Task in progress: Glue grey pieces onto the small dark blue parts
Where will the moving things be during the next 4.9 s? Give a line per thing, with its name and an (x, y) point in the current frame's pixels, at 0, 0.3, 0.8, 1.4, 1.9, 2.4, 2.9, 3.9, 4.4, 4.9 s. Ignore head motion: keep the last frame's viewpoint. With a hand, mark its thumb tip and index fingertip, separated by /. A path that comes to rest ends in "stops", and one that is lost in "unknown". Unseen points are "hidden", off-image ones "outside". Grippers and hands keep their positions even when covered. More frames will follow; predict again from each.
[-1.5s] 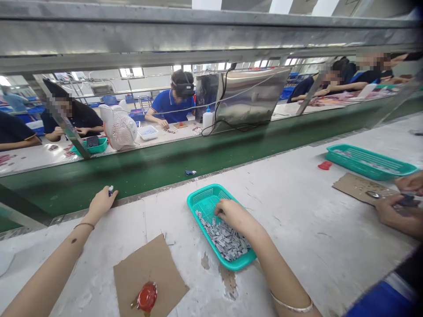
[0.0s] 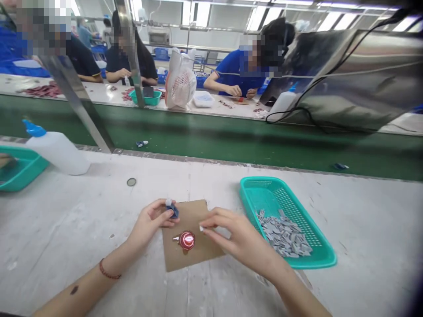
small dark blue part with grey tip: (172, 209) (164, 212) (164, 212) (165, 212) (161, 212) (161, 214) (151, 212) (184, 189) (170, 146) (168, 139)
small grey plastic piece: (202, 228) (189, 236) (190, 235) (188, 217) (176, 214) (175, 217) (172, 217) hidden hidden hidden
left hand: (176, 209)/(175, 204) (174, 214)/(173, 210) (174, 215)/(173, 211) (175, 217)/(176, 213) (177, 218)/(175, 215) (175, 219)/(176, 216) (171, 216)/(170, 218) (173, 187)/(168, 179) (164, 145)/(163, 143) (161, 140)/(161, 140)
right hand: (205, 227)/(199, 229) (192, 238)/(185, 241) (193, 235)/(187, 239) (190, 218)/(187, 217) (178, 214)/(173, 214) (177, 216)/(171, 218) (165, 204)/(164, 207) unknown

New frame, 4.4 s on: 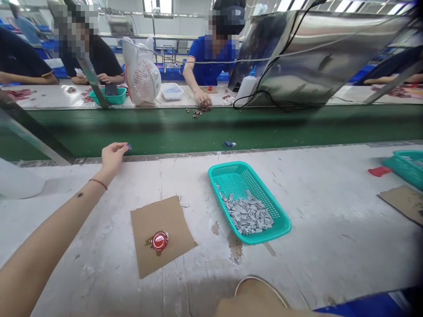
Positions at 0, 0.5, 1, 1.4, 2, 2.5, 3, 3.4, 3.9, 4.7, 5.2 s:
small dark blue part with grey tip: (128, 147) (130, 140) (116, 140) (64, 146) (64, 146) (64, 146) (64, 146) (64, 146) hidden hidden hidden
small dark blue part with grey tip: (229, 144) (229, 144) (229, 144) (229, 144) (207, 134) (127, 192) (112, 214) (115, 213) (117, 214) (118, 215) (122, 215)
small grey plastic piece: hidden hidden hidden hidden (230, 191) (176, 212) (174, 216) (176, 215) (155, 235) (158, 218) (142, 211)
left hand: (129, 147)/(128, 145) (128, 141)/(128, 141) (118, 141)/(118, 144) (176, 144)/(177, 142) (197, 141)/(201, 141) (142, 192)/(142, 188) (139, 210)/(141, 205) (139, 211)/(142, 206) (139, 211)/(142, 207) (140, 213)/(140, 209) (141, 215)/(139, 215)

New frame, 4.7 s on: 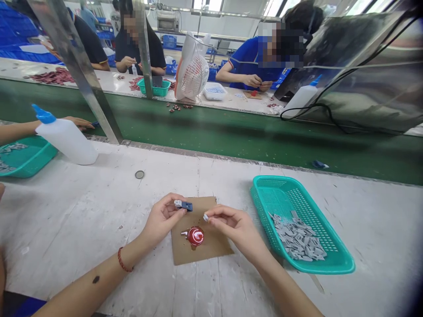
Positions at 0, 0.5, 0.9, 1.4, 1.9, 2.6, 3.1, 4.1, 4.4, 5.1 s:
small dark blue part with grey tip: (184, 205) (185, 207) (184, 207) (190, 216) (201, 212) (168, 136) (158, 135) (140, 135) stops
small dark blue part with grey tip: (321, 165) (321, 165) (321, 165) (321, 165) (321, 165) (321, 165) (321, 165) (296, 150) (254, 178) (191, 201)
small grey plastic piece: (206, 217) (191, 206) (190, 208) (197, 220) hidden hidden hidden hidden hidden hidden
small grey plastic piece: hidden hidden hidden hidden hidden hidden hidden (282, 214) (268, 201) (200, 233)
left hand: (187, 207)/(185, 203) (188, 209)/(185, 208) (188, 210)/(184, 209) (191, 219)/(191, 216) (222, 208)/(214, 216) (182, 138)/(177, 137) (195, 137)/(192, 129) (241, 162)/(236, 157) (208, 186)/(200, 177) (188, 208)/(185, 201)
right hand: (208, 217)/(204, 217) (193, 207)/(190, 206) (192, 209)/(190, 210) (196, 208)/(186, 205) (223, 198)/(205, 195) (291, 219)/(279, 216) (289, 222)/(279, 219) (289, 217)/(282, 215) (271, 202)/(267, 204) (205, 234)/(199, 239)

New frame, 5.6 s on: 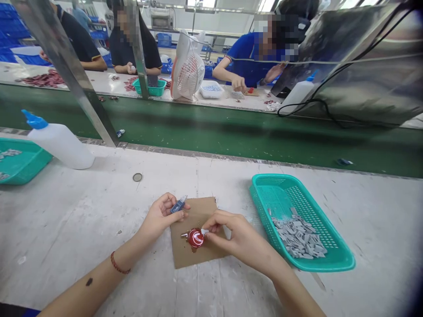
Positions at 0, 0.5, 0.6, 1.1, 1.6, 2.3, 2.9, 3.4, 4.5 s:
small dark blue part with grey tip: (179, 205) (184, 204) (186, 208) (187, 210) (187, 211) (195, 218) (197, 209) (173, 176) (139, 137)
small grey plastic piece: (204, 232) (207, 223) (207, 216) (192, 212) (191, 213) (199, 222) (208, 217) hidden hidden
left hand: (187, 210)/(173, 207) (182, 203)/(179, 209) (186, 210)/(175, 209) (190, 216)/(186, 211) (190, 216)/(186, 212) (201, 224)/(197, 218) (208, 215)/(203, 212) (190, 175)/(189, 173) (258, 155)/(260, 147)
right hand: (205, 231)/(203, 235) (209, 223)/(207, 224) (206, 217)/(206, 218) (192, 213)/(191, 213) (193, 213)/(191, 216) (194, 204)/(191, 211) (205, 202)/(195, 203) (283, 202)/(272, 201) (294, 218)/(290, 221)

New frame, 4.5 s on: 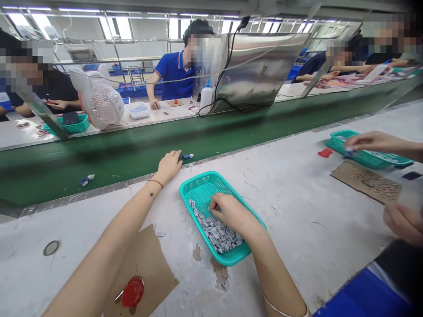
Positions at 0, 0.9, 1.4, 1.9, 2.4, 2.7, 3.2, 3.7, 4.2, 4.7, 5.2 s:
small dark blue part with grey tip: (187, 156) (113, 215) (32, 294) (41, 297) (45, 296) (48, 298) (57, 295) (56, 299) outside (92, 244) (93, 177)
small grey plastic piece: hidden (194, 197) (108, 296) (115, 295) (110, 289) (115, 262) (104, 269) (103, 275) (102, 289) hidden hidden
left hand: (181, 161)/(182, 153) (134, 210)/(130, 203) (86, 255)/(95, 256) (93, 266)/(98, 256) (96, 267)/(98, 259) (101, 271)/(100, 265) (107, 273)/(102, 268) (106, 276)/(103, 272) (104, 286)/(96, 285) (101, 233)/(107, 227) (102, 180)/(96, 174)
right hand: (216, 209)/(213, 214) (194, 198)/(195, 195) (107, 298)/(108, 304) (115, 293)/(111, 301) (109, 293)/(110, 294) (111, 267)/(118, 257) (101, 275)/(106, 265) (98, 285)/(109, 273) (89, 277)/(85, 272) (186, 206)/(185, 208) (209, 218)/(202, 220)

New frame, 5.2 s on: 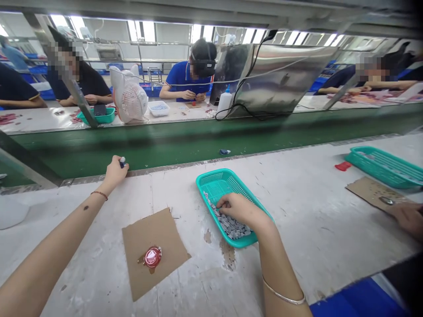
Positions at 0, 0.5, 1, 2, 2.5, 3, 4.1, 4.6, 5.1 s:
small dark blue part with grey tip: (122, 162) (74, 168) (74, 168) (74, 168) (74, 168) (74, 168) hidden hidden hidden
small dark blue part with grey tip: (225, 151) (225, 151) (225, 151) (137, 204) (111, 235) (98, 242) (109, 243) (113, 243) (119, 244)
small grey plastic piece: hidden hidden hidden (223, 196) (146, 246) (142, 255) (145, 248) (148, 232) (133, 240)
left hand: (129, 166)/(125, 160) (147, 155)/(145, 152) (211, 157)/(212, 149) (146, 207)/(146, 199) (128, 236)/(127, 229) (122, 239)/(117, 236) (127, 240)/(130, 231) (131, 242)/(133, 236) (134, 245)/(136, 240)
right hand: (223, 209)/(216, 211) (233, 200)/(222, 203) (233, 196)/(230, 194) (227, 196)/(222, 195) (152, 245)/(143, 247) (149, 254)/(140, 259) (147, 246)/(146, 248) (145, 232)/(148, 229) (133, 241)/(133, 240)

